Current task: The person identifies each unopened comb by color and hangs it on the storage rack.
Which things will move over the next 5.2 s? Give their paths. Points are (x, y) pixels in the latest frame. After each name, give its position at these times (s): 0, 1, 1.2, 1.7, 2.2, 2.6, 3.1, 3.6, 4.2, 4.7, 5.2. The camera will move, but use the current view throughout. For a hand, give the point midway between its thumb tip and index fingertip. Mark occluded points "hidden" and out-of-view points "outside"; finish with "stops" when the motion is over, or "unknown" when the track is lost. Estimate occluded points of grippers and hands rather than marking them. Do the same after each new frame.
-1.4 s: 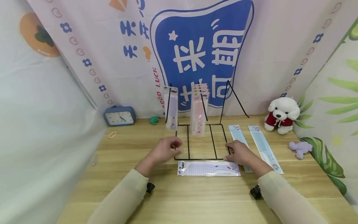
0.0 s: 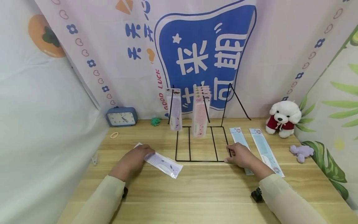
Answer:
purple comb in clear package: (158, 161) (146, 155) (143, 153) (142, 146) (145, 138) (158, 142) (160, 141) (161, 142) (169, 124) (172, 118) (174, 117)
left hand: (144, 155) (140, 151) (133, 151) (131, 144) (137, 140) (146, 145) (147, 144) (151, 143) (160, 125) (164, 122) (164, 124)

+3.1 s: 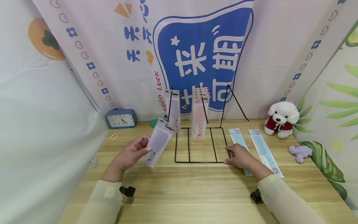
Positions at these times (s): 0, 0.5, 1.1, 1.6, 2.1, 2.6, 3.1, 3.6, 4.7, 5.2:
purple comb in clear package: (159, 142) (160, 143) (168, 125) (171, 119) stops
left hand: (147, 145) (150, 144) (159, 126) (163, 124) (163, 125) (169, 147) (173, 152) stops
right hand: (220, 153) (219, 154) (220, 153) (220, 153) (220, 153) (219, 153) (219, 153) (219, 153) (262, 154) (265, 146)

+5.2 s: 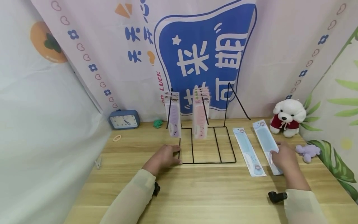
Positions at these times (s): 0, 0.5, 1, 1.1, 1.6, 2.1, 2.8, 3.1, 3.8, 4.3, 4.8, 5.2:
blue comb in clear package: (268, 147) (277, 124) (259, 139) (255, 140) (251, 142) (249, 144) (238, 128) (233, 116) (227, 108) stops
right hand: (270, 146) (270, 133) (254, 147) (252, 148) (250, 151) (249, 152) (239, 134) (233, 122) (227, 114) (235, 123) (244, 148) (247, 142)

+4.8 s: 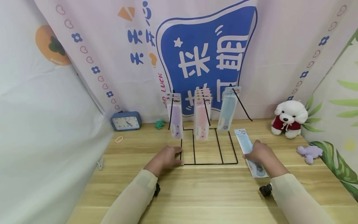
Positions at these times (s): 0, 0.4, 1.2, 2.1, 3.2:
blue comb in clear package: (250, 152) (251, 149) (263, 140) (247, 143) hidden
right hand: (246, 149) (249, 143) (258, 144) (246, 149) unknown

